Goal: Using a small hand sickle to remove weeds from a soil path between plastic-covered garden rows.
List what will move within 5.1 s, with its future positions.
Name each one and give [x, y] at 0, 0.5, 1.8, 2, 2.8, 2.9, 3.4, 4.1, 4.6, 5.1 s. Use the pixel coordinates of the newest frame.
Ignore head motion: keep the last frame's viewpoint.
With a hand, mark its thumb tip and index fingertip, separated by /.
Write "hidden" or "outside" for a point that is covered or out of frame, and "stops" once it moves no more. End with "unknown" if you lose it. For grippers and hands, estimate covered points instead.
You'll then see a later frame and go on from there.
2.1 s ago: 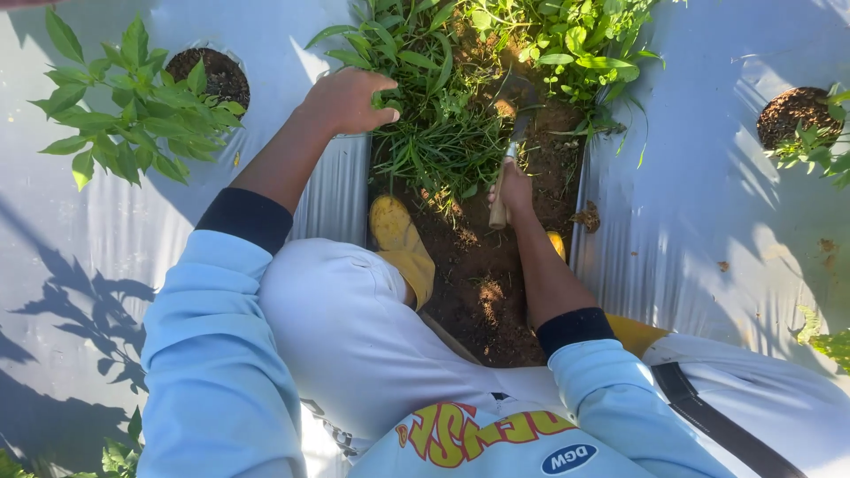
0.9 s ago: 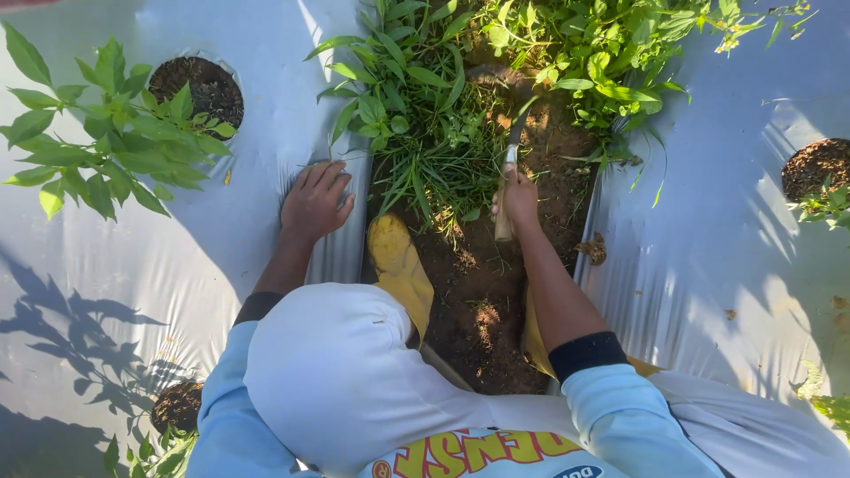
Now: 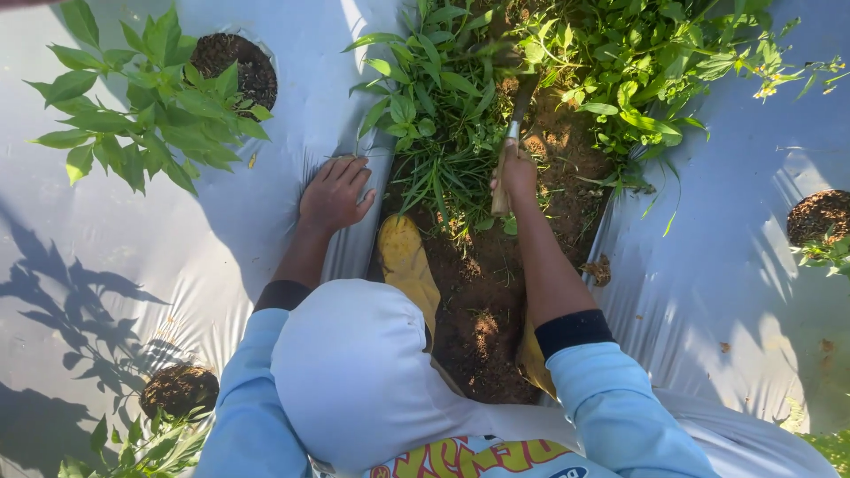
hand sickle with wooden handle: [514, 127] [514, 115] [502, 109] [515, 130] [501, 139] [501, 130] [498, 139] [510, 178] [527, 183] [533, 172]
right hand: [511, 142]/[507, 151] [509, 132]/[505, 144] [502, 123]/[495, 139] [516, 144]/[514, 152] [502, 152]/[497, 162] [500, 147]/[496, 158] [500, 157]/[494, 167] [512, 191]/[511, 198] [524, 205]/[533, 208] [529, 189]/[520, 200]

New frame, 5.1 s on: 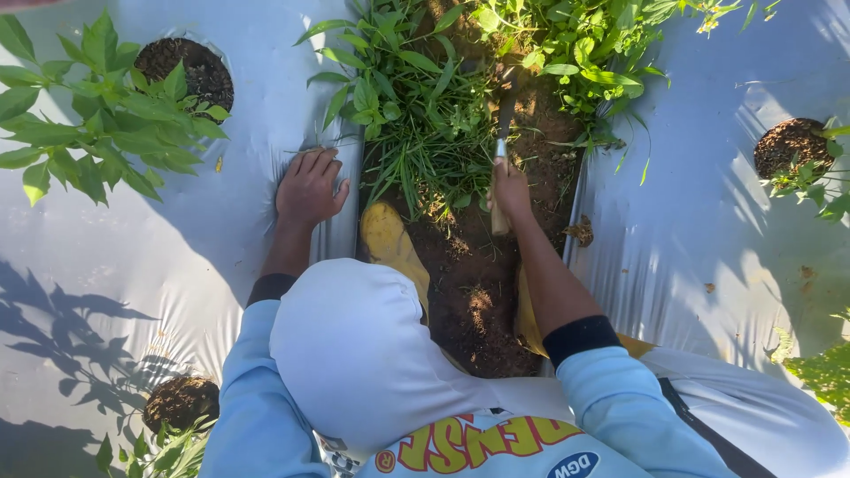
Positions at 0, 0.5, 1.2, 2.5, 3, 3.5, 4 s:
hand sickle with wooden handle: [501, 145] [501, 136] [452, 110] [442, 115] [447, 116] [453, 113] [450, 132]
right hand: [499, 162]/[492, 174] [497, 151]/[495, 160] [454, 122]/[451, 133] [440, 125]/[433, 140] [448, 132]/[443, 144] [449, 132]/[443, 145] [453, 147]/[451, 153]

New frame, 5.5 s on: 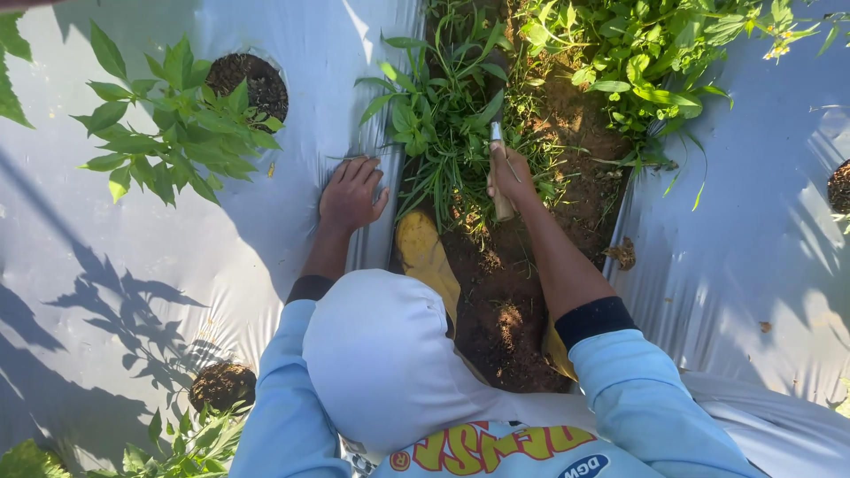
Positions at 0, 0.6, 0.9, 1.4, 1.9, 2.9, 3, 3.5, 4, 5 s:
hand sickle with wooden handle: [495, 130] [550, 153] [529, 126] [516, 135] [494, 150] [555, 134] [543, 119] [541, 179] [548, 179] [538, 156]
bunch of green leafy weeds: [452, 130] [458, 138] [458, 138] [455, 144] [452, 147] [469, 159] [471, 159] [467, 165] [469, 170] [483, 168]
right hand: [494, 149]/[494, 153] [545, 177]/[548, 181] [528, 148]/[523, 158] [516, 154]/[511, 164] [501, 166]/[500, 173] [556, 157]/[550, 158] [544, 136]/[539, 140] [545, 197]/[543, 204] [550, 201]/[545, 199] [554, 167]/[556, 164]

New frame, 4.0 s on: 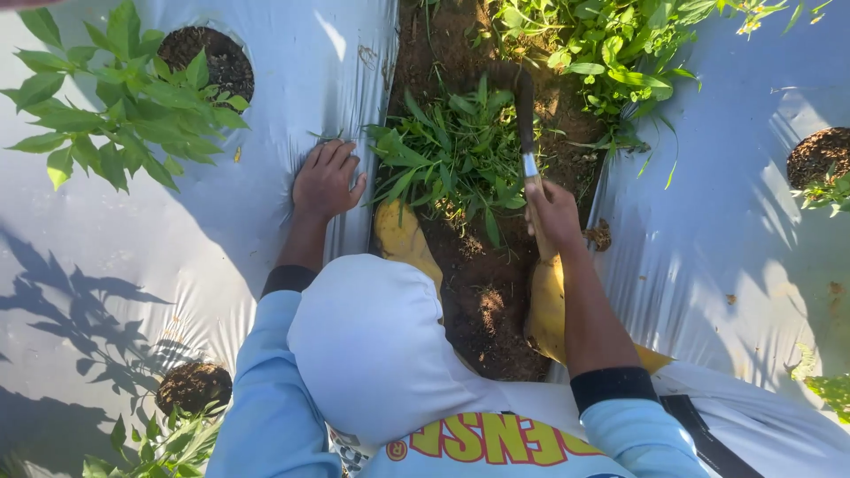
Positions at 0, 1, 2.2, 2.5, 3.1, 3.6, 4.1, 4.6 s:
hand sickle with wooden handle: [529, 161] [518, 138] [535, 97] [526, 102] [509, 102] [514, 108] [531, 88] [516, 92]
bunch of green leafy weeds: [449, 153] [462, 151] [470, 152] stops
left hand: [365, 172]/[354, 162] [367, 168]/[355, 152] [365, 168]/[355, 130] stops
right hand: [531, 183]/[526, 182] [534, 149]/[535, 146] [540, 120]/[540, 121] [536, 124]/[539, 122] [516, 126]/[514, 136] [522, 129]/[525, 127] [544, 123]/[539, 129] [526, 116]/[526, 115]

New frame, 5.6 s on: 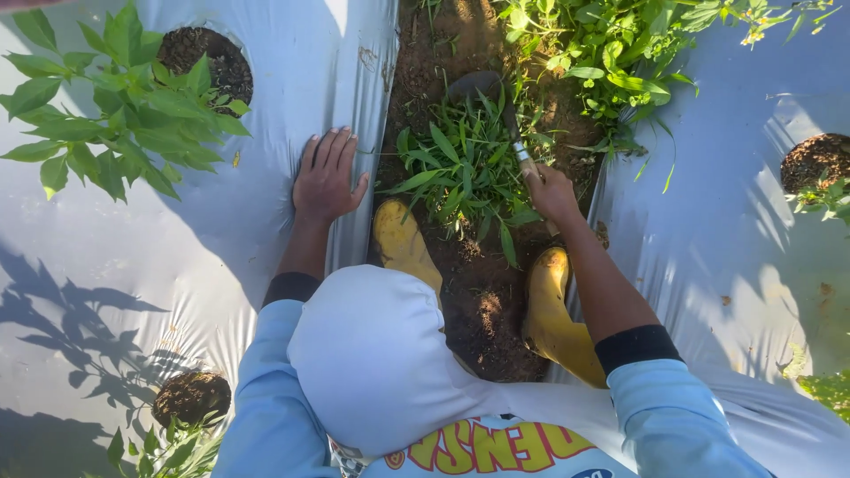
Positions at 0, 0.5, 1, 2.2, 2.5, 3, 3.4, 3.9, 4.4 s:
hand sickle with wooden handle: [519, 149] [549, 131] [551, 131] [511, 141] [507, 136] [515, 147] [540, 171] [548, 185] [536, 175]
bunch of green leafy weeds: [467, 162] [469, 155] [469, 155] [460, 171] [458, 170] [462, 172] [467, 173] [480, 169] [486, 168]
left hand: [364, 171]/[354, 135] [366, 170]/[354, 136] [365, 171]/[354, 135] [366, 171]/[355, 135] [366, 170]/[355, 135] [366, 171]/[356, 135] [367, 171]/[356, 134] [370, 171]/[358, 135] [434, 192]/[409, 142]
right hand: [529, 166]/[534, 164] [551, 154]/[551, 151] [545, 152]/[542, 152] [520, 155]/[524, 152] [515, 157]/[519, 155] [528, 159]/[527, 157] [551, 189]/[555, 182] [551, 207]/[550, 204] [540, 200]/[543, 196]

